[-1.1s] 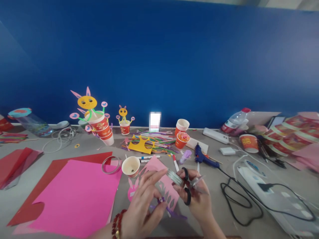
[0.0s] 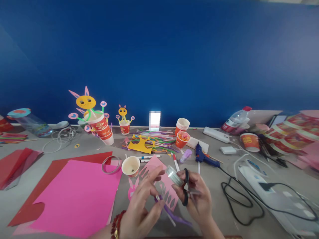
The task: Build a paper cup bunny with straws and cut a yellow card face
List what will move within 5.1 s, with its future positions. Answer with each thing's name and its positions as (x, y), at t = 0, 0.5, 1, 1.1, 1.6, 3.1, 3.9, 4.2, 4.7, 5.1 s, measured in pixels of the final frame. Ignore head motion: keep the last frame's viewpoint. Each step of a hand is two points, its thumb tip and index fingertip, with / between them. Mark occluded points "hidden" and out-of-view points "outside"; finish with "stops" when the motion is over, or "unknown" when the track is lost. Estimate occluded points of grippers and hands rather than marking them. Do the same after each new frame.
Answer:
black-handled scissors: (188, 189) (181, 192) (183, 188) (186, 187) (183, 186) (211, 198) (202, 192) stops
roll of clear tape: (174, 177) (173, 176) (174, 176) (175, 176) (174, 177) (216, 183) stops
white straw with purple bendy straws attached: (165, 208) (164, 212) (164, 208) (166, 216) (164, 209) (158, 199) (161, 197) (161, 201) (155, 189) (155, 185)
left hand: (159, 200)/(159, 201) (159, 199)/(157, 201) (161, 206)/(165, 207) (159, 203)/(161, 204) (159, 200)/(160, 203) (152, 176)/(150, 181) (155, 180)/(152, 182) (154, 183)/(153, 182) (150, 174)/(152, 169) (147, 166)/(151, 169)
right hand: (176, 183)/(180, 178) (175, 186)/(177, 180) (175, 184)/(177, 179) (176, 183)/(180, 178) (174, 183)/(177, 177) (212, 204)/(213, 205) (197, 193)/(201, 197) (164, 186)/(157, 191) (154, 184)/(155, 184) (153, 178)/(158, 185)

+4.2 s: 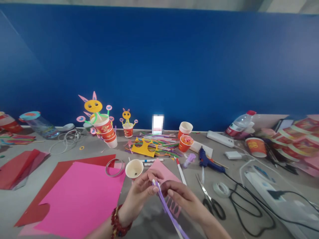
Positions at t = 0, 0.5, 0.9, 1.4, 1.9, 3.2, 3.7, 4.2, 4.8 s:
white straw with purple bendy straws attached: (165, 204) (159, 193) (159, 188) (159, 190) (159, 190) (160, 187) (160, 193) (162, 196) (161, 196)
left hand: (158, 186)/(156, 185) (154, 177)/(156, 173) (151, 169)/(154, 172) (152, 167)/(153, 173) (153, 166)/(152, 173) (155, 171)/(154, 172) (159, 172)/(155, 178) (161, 176)/(157, 180) (159, 175)/(157, 177)
right hand: (168, 189)/(161, 195) (158, 187)/(159, 188) (156, 182)/(162, 189) (154, 183)/(160, 187) (157, 184)/(159, 185) (158, 179)/(162, 185) (156, 180)/(163, 189) (158, 182)/(165, 192) (155, 185)/(164, 191)

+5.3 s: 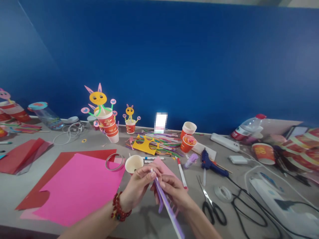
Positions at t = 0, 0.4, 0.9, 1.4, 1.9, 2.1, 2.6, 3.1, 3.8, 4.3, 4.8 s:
white straw with purple bendy straws attached: (163, 197) (160, 195) (158, 198) (160, 198) (157, 200) (158, 200) (159, 197) (171, 177) (183, 182) (163, 181) (165, 182)
red paper cup with punched hole: (134, 165) (134, 165) (134, 165) (134, 165) (134, 165) (134, 165) (134, 165) (134, 165) (147, 179) (153, 186) (153, 185)
left hand: (157, 173)/(160, 176) (160, 173)/(158, 178) (159, 172)/(156, 181) (157, 173)/(157, 180) (160, 178)/(159, 182) (161, 178)/(160, 181) (164, 183)/(162, 179) (132, 169)/(129, 147) (146, 191)/(151, 166) (149, 199)/(154, 173) (149, 199)/(154, 173)
right hand: (160, 182)/(158, 191) (158, 183)/(167, 188) (156, 188)/(163, 190) (157, 188)/(163, 189) (152, 195)/(160, 194) (153, 195)/(160, 194) (154, 191)/(163, 193) (174, 163)/(176, 169) (192, 180)/(190, 178) (167, 182)/(164, 183) (168, 184)/(164, 184)

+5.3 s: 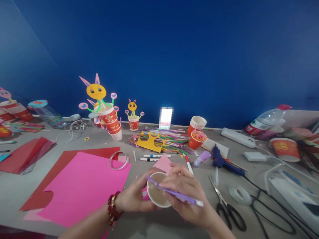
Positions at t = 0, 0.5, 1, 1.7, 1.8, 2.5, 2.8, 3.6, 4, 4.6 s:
white straw with purple bendy straws attached: (178, 195) (182, 196) (183, 205) (184, 210) (183, 210) (178, 192) (173, 192) (170, 182) (173, 180) (175, 182)
left hand: (159, 210)/(163, 177) (159, 209)/(163, 179) (160, 209)/(165, 180) (161, 208)/(166, 178) (161, 207)/(166, 178) (165, 211)/(168, 178) (166, 214)/(170, 180) (163, 212)/(168, 180) (161, 210)/(165, 176) (160, 205)/(164, 176)
right hand: (168, 192)/(161, 188) (170, 194)/(164, 197) (164, 196)/(159, 197) (161, 192)/(158, 194) (161, 192)/(157, 194) (166, 191)/(166, 192) (164, 194)/(163, 193) (171, 188)/(171, 190) (169, 187)/(167, 187) (170, 190)/(168, 190)

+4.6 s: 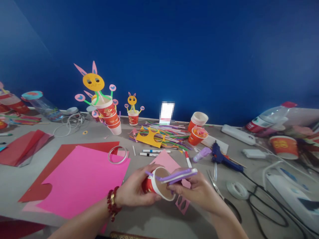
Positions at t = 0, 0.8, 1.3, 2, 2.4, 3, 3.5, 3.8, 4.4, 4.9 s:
white straw with purple bendy straws attached: (175, 177) (176, 179) (169, 162) (170, 163) (177, 169) (177, 171) (175, 165) (173, 159) (178, 203) (177, 198)
red paper cup with punched hole: (159, 185) (159, 183) (158, 181) (160, 185) (164, 191) (166, 195) (162, 191) (161, 192) (166, 205) (165, 203)
left hand: (160, 200)/(164, 171) (159, 197)/(162, 173) (155, 184)/(160, 169) (167, 207)/(169, 176) (172, 220)/(174, 178) (174, 225)/(176, 187) (169, 207)/(172, 189) (165, 195)/(172, 183) outside/(171, 190) (166, 238)/(170, 189)
right hand: (170, 185)/(168, 185) (171, 186)/(169, 189) (173, 179)/(169, 179) (171, 175)/(170, 177) (169, 173)/(168, 173) (167, 179)/(166, 175) (172, 170)/(170, 172) (169, 165)/(167, 166) (173, 202)/(166, 203) (172, 197)/(166, 196)

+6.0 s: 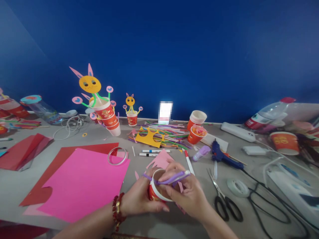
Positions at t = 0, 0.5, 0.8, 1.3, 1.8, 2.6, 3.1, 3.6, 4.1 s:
left hand: (170, 215)/(169, 176) (170, 214)/(168, 176) (155, 192)/(166, 169) (159, 194)/(168, 168) (150, 180)/(158, 166) (150, 176)/(159, 166) (148, 177)/(152, 175) (146, 177)/(152, 177) (145, 175)/(150, 175)
right hand: (164, 186)/(161, 183) (164, 184)/(162, 182) (161, 187)/(161, 186) (162, 185)/(161, 186) (152, 197)/(154, 180) (161, 183)/(156, 179) (161, 181)/(162, 182) (163, 186)/(162, 181) (163, 185)/(160, 178)

